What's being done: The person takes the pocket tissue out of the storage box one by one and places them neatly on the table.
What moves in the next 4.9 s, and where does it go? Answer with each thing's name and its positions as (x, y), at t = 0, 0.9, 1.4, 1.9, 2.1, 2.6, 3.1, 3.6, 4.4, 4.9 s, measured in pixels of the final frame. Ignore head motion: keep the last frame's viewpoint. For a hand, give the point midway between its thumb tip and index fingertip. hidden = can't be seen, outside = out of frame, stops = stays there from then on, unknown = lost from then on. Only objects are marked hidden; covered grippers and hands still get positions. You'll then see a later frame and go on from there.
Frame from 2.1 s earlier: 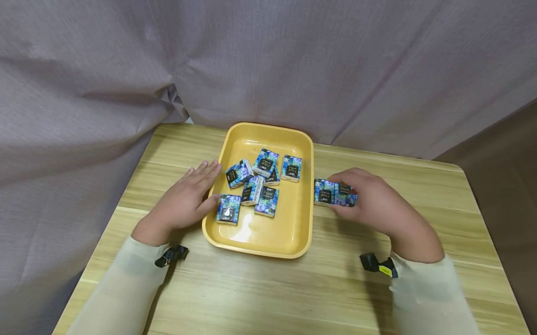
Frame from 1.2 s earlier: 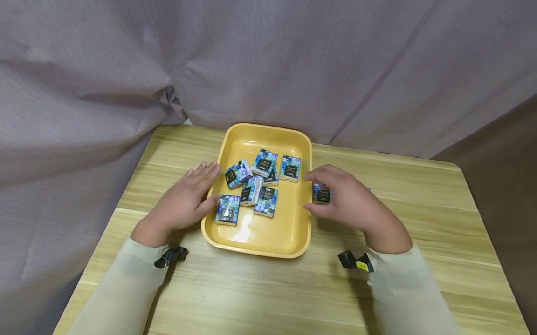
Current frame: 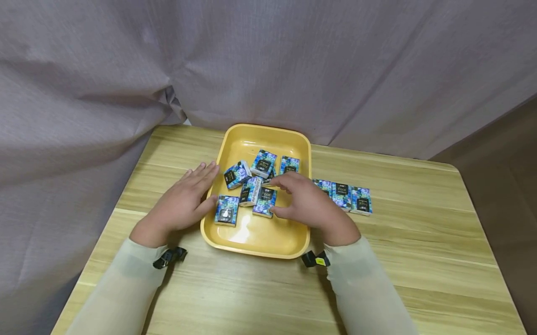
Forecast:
blue floral pocket tissue pack: (265, 202) (265, 202) (266, 200) (266, 200) (266, 201) (267, 201) (267, 201) (267, 201) (272, 200) (277, 199)

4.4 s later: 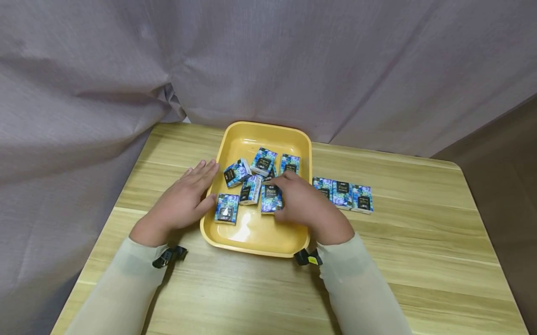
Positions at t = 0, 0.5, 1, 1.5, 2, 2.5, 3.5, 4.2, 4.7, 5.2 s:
blue floral pocket tissue pack: (272, 198) (277, 198) (284, 197) (292, 198) (299, 198) (306, 198) (318, 201) (325, 201) (333, 202) (343, 204)
right hand: (282, 197) (286, 197) (294, 196) (302, 197) (310, 197) (314, 197) (329, 198) (336, 199) (343, 202) (353, 203)

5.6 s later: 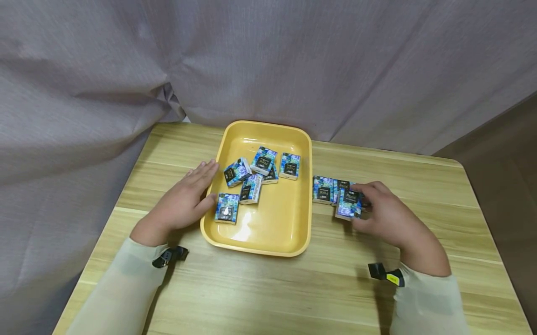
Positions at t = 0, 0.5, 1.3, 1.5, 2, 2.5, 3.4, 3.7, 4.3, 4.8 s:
blue floral pocket tissue pack: (350, 204) (355, 206) (373, 205) (377, 205) (387, 202) (386, 202) (383, 200) stops
right hand: (358, 202) (363, 204) (381, 205) (385, 204) (395, 201) (394, 202) (391, 201) (391, 201) (393, 200) (392, 189)

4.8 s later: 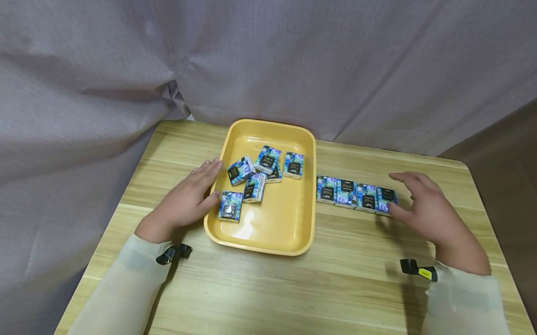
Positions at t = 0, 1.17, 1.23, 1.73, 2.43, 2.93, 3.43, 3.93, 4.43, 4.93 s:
right hand: (396, 190) (354, 185) (351, 185) (335, 183) (307, 184) (289, 186) (275, 184) (267, 183) stops

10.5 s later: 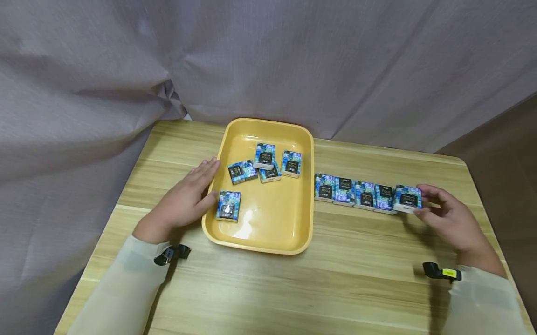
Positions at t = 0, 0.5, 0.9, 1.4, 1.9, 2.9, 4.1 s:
right hand: (421, 198) (425, 200) (421, 200) (418, 201) (418, 200) (414, 183) (366, 186)

